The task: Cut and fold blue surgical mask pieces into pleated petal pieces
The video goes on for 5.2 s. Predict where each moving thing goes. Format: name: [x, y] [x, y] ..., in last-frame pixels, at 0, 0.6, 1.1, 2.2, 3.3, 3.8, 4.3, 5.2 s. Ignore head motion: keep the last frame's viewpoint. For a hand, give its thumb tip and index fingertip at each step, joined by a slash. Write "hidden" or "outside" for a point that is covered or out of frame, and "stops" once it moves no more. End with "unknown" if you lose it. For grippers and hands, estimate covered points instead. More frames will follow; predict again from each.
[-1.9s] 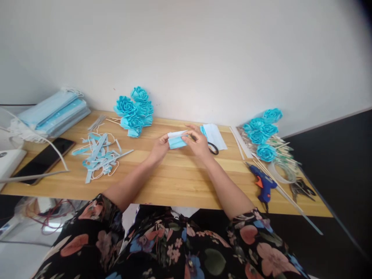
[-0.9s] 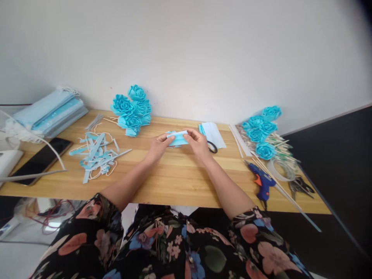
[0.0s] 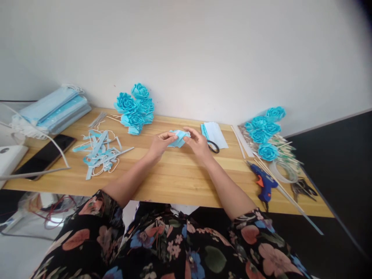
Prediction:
black-handled scissors: [212, 146] [212, 146] [212, 146] [212, 146] [201, 152] [181, 195] [176, 188] [194, 161]
small folded blue mask piece: [179, 138] [178, 139] [182, 137] [177, 135] [169, 129] [169, 130] [172, 132] [176, 133]
left hand: [180, 137]/[176, 139] [183, 141]/[181, 143] [180, 138]/[177, 141] [179, 136]/[177, 136] [169, 131]/[170, 132] [171, 131]/[169, 133] [173, 133]/[174, 136] [178, 132]/[172, 136]
right hand: [183, 137]/[182, 129] [184, 137]/[184, 140] [182, 141]/[182, 129] [183, 141]/[182, 128] [203, 151]/[205, 138] [187, 169]/[182, 167] [180, 164]/[177, 160] [196, 142]/[185, 147]

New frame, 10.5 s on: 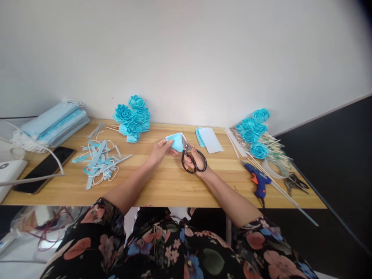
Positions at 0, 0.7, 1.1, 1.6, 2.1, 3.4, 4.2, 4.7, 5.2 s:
black-handled scissors: [191, 154] [205, 145] [211, 145] [233, 139] [209, 143] [220, 160] [225, 160] stops
small folded blue mask piece: [176, 142] [158, 131] [172, 144] [174, 145] [177, 154] [180, 150] [194, 158] [195, 160] [196, 162]
pile of small blue mask squares: hidden [175, 152] [175, 152] [175, 152] [178, 163] [181, 158] [196, 164] stops
white and blue pleated mask piece: [210, 140] [210, 140] [210, 140] [210, 140] [208, 135] [181, 174] [181, 174] [180, 174] [177, 170]
stack of blue pleated mask pieces: [200, 139] [200, 139] [200, 139] [200, 139] [200, 141] [174, 178] stops
left hand: [175, 141]/[175, 143] [158, 129]/[157, 134] [165, 145]/[170, 143] [169, 148]/[173, 146] [177, 153]/[177, 153] [175, 148]/[179, 142] [183, 162]/[182, 161] [179, 168]/[180, 165] [178, 164]/[183, 158]
right hand: [193, 147]/[181, 148] [213, 136]/[195, 137] [219, 132]/[204, 134] [227, 135]/[232, 130] [209, 144]/[208, 136] [219, 159]/[221, 154] [204, 166]/[198, 164] [203, 168]/[198, 164] [195, 177]/[190, 175]

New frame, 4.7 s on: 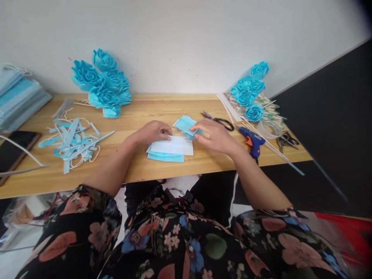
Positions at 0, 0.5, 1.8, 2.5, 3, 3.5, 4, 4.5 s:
white and blue pleated mask piece: [172, 146] [168, 142] [169, 107] [167, 107] [173, 115] [171, 115] [171, 115] [168, 120]
left hand: [170, 139]/[171, 137] [169, 135]/[174, 129] [156, 105]/[156, 102] [158, 106]/[158, 105] [156, 110]/[158, 110] [162, 111]/[158, 105] [161, 113]/[159, 101] [161, 113]/[159, 99]
right hand: [196, 135]/[190, 132] [189, 147]/[183, 146] [195, 95]/[179, 99] [174, 106]/[175, 113] [186, 108]/[185, 107] [180, 108]/[180, 99] [180, 108]/[180, 101] [176, 112]/[173, 103]

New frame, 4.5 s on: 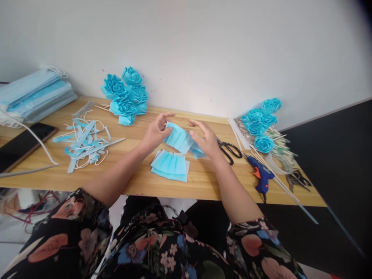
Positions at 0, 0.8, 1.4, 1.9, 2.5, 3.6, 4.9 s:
white and blue pleated mask piece: [179, 138] [172, 127] [172, 129] [172, 128] [172, 132] [179, 140] [189, 125]
left hand: [174, 130]/[174, 116] [164, 115]/[162, 119] [162, 115]/[160, 120] [160, 115]/[161, 119] [164, 118]/[163, 120] [181, 135]/[178, 139] [179, 129]/[172, 134]
right hand: [189, 131]/[187, 122] [183, 128]/[187, 132] [184, 130]/[186, 134] [183, 131]/[183, 125] [182, 136]/[178, 120] [183, 128]/[183, 130] [206, 116]/[204, 114]

